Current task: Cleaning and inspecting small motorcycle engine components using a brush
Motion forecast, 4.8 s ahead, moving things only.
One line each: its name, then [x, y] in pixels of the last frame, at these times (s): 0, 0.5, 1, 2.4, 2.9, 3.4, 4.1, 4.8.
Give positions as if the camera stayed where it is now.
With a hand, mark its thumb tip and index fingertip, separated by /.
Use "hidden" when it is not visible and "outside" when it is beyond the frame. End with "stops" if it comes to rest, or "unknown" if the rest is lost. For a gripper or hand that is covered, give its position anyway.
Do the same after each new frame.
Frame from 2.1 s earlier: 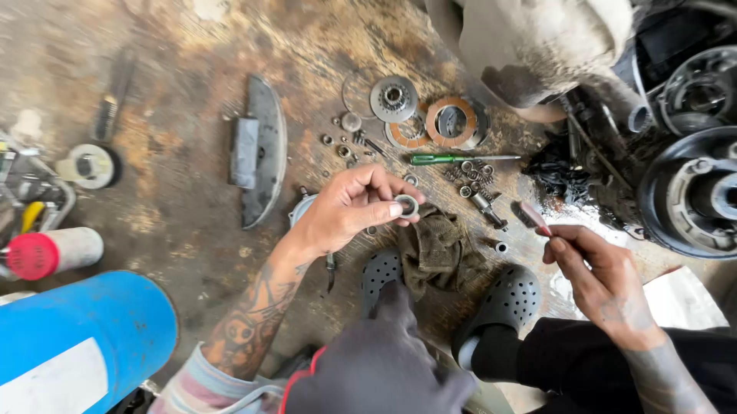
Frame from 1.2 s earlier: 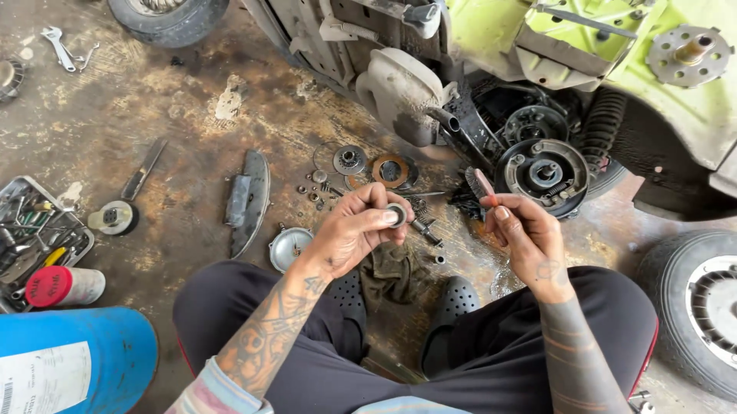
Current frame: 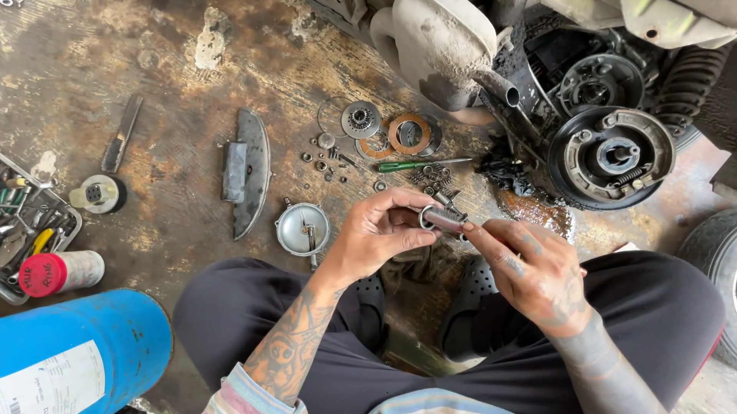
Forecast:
small silver metal cup: [428, 217] [421, 204] [427, 236] [428, 236] [425, 220] [435, 236] stops
red-handled toothbrush: [495, 239] [500, 241] [508, 249] [536, 241] [536, 245] [537, 256] [558, 240] [555, 239]
left hand: [431, 239]/[430, 204] [420, 222]/[422, 192] [422, 253]/[430, 229] [429, 253]/[430, 225] [425, 239]/[426, 213] [434, 254]/[441, 229] [433, 260]/[436, 232] [429, 258]/[431, 229]
right hand: [486, 239]/[463, 227] [485, 240]/[460, 221] [486, 264]/[470, 248] [504, 256]/[479, 228] [498, 256]/[473, 222] [503, 259]/[481, 231] [515, 254]/[493, 227] [512, 256]/[488, 229]

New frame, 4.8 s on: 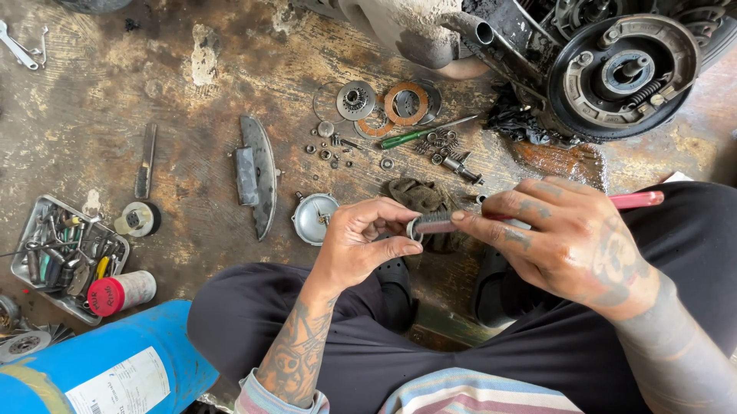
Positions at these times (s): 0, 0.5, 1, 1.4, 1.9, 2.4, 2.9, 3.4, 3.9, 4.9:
small silver metal cup: [413, 230] [414, 231] [413, 227] [412, 220] [414, 227] [416, 224] [416, 226] [423, 225] [428, 215] [427, 220]
red-handled toothbrush: [533, 213] [531, 214] [529, 210] [527, 225] [525, 204] [523, 226] [520, 196] [499, 203] [473, 223] [472, 223]
left hand: [417, 252]/[414, 222] [417, 253]/[416, 222] [416, 250]/[415, 218] [416, 242]/[414, 213] [416, 249]/[413, 218] [420, 245]/[417, 218] [415, 245]/[418, 216] [424, 251]/[422, 212] [417, 222]/[432, 211] [423, 233]/[430, 207]
right hand: [494, 238]/[460, 213] [502, 241]/[461, 217] [488, 231]/[465, 210] [487, 241]/[459, 209] [500, 225]/[481, 207] [488, 239]/[456, 211] [497, 213]/[478, 200] [489, 212]/[460, 186] [467, 204]/[441, 179] [449, 224]/[438, 198]

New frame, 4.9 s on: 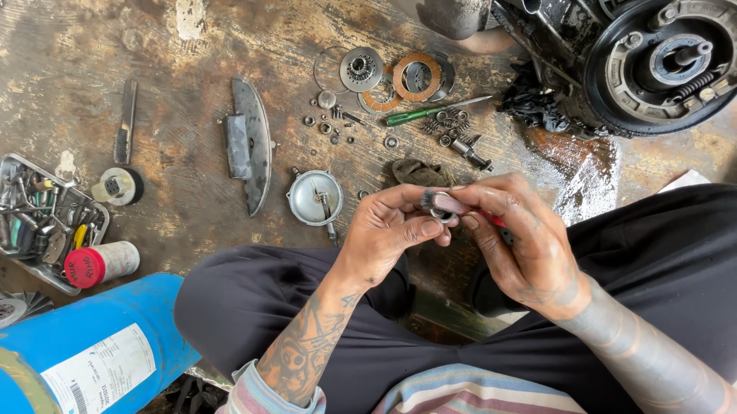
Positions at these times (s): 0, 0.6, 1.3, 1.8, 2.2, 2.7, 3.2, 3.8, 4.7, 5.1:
small silver metal cup: [441, 214] [432, 212] [443, 222] [435, 221] [435, 223] [430, 216] [429, 219] [428, 219] [428, 209] [429, 204]
red-handled toothbrush: [493, 221] [461, 250] [472, 242] [460, 252] [462, 259] [478, 235] [489, 260] [540, 217] [536, 222] [542, 220]
left hand: [436, 228]/[444, 199] [428, 226]/[435, 193] [436, 238]/[445, 215] [431, 240]/[440, 211] [436, 245]/[440, 216] [429, 237]/[437, 217] [430, 245]/[429, 203] [430, 246]/[432, 203] [424, 228]/[434, 195] [424, 223]/[432, 191]
right hand: [466, 220]/[457, 192] [455, 243]/[446, 183] [471, 241]/[461, 189] [461, 251]/[449, 200] [461, 254]/[448, 201] [466, 239]/[445, 203] [486, 233]/[468, 159] [499, 233]/[477, 204] [479, 230]/[458, 199] [477, 221]/[457, 195]

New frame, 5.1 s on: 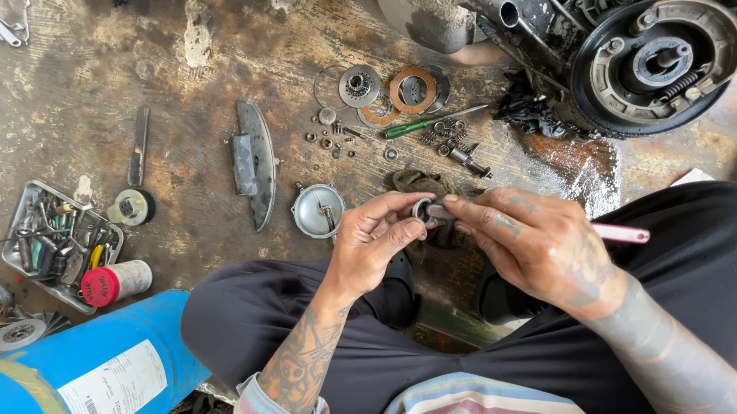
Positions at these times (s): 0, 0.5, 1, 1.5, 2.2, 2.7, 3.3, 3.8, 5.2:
red-handled toothbrush: [532, 223] [517, 227] [530, 222] [524, 235] [528, 218] [519, 241] [533, 215] [524, 234] [516, 208]
right hand: [470, 227]/[449, 202] [458, 231]/[441, 206] [471, 220]/[447, 195] [464, 232]/[447, 217] [464, 221]/[442, 199] [467, 233]/[453, 223] [464, 226]/[447, 200] [460, 226]/[448, 202] [466, 224]/[455, 204]

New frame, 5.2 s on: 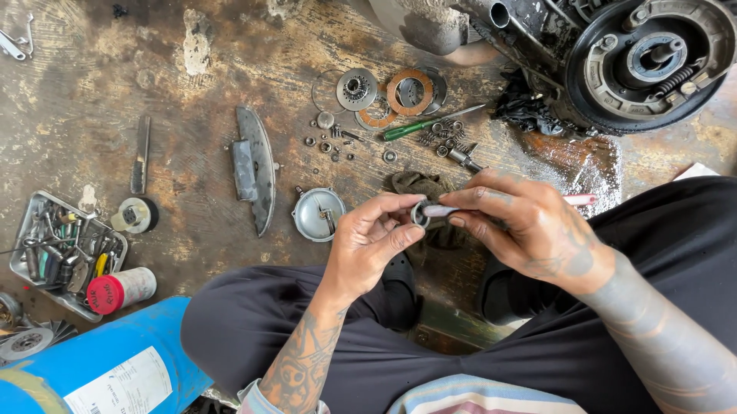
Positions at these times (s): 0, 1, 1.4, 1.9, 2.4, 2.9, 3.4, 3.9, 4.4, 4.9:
small silver metal cup: [420, 214] [414, 208] [416, 207] [412, 203] [418, 216] [414, 213] [410, 210] [404, 218] [413, 227] [418, 225]
red-handled toothbrush: [507, 206] [526, 200] [529, 195] [521, 214] [517, 226] [520, 193] [516, 228] [506, 214] [496, 213] [506, 205]
left hand: [419, 236]/[421, 203] [415, 227]/[417, 199] [412, 222]/[417, 196] [411, 223]/[413, 195] [421, 233]/[421, 205] [408, 226]/[416, 203] [408, 227]/[412, 201] [399, 231]/[403, 205] [400, 231]/[418, 216] [405, 225]/[423, 207]
right hand: [459, 223]/[447, 204] [451, 213]/[440, 196] [448, 219]/[435, 206] [455, 217]/[437, 196] [450, 225]/[448, 216] [447, 226]/[432, 207] [450, 228]/[433, 205] [473, 179]/[460, 198] [471, 232]/[455, 220] [450, 239]/[435, 220]

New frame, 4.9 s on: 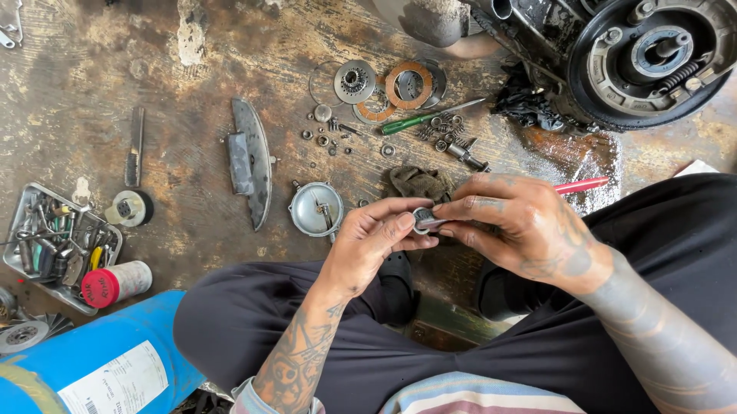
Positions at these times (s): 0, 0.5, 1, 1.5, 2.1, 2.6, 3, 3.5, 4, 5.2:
small silver metal cup: [421, 221] [415, 205] [416, 203] [432, 221] [433, 226] [426, 230] [423, 230] [418, 222] [417, 213] [417, 235]
red-handled toothbrush: [512, 201] [512, 204] [524, 217] [532, 231] [508, 249] [483, 241] [518, 221] [535, 187] [531, 202] [558, 188]
left hand: [408, 221]/[427, 202] [414, 224]/[423, 189] [418, 220]/[423, 191] [435, 238]/[439, 209] [432, 235]/[443, 213] [428, 249]/[432, 215] [421, 250]/[428, 218] [413, 239]/[420, 222] [413, 231]/[419, 202] [404, 255]/[417, 218]
right hand: [454, 235]/[440, 216] [444, 217]/[435, 198] [446, 211]/[440, 189] [464, 225]/[460, 223] [468, 212]/[463, 241] [455, 232]/[454, 249] [450, 235]/[449, 228] [451, 235]/[437, 214] [451, 235]/[435, 209] [554, 140]/[538, 152]

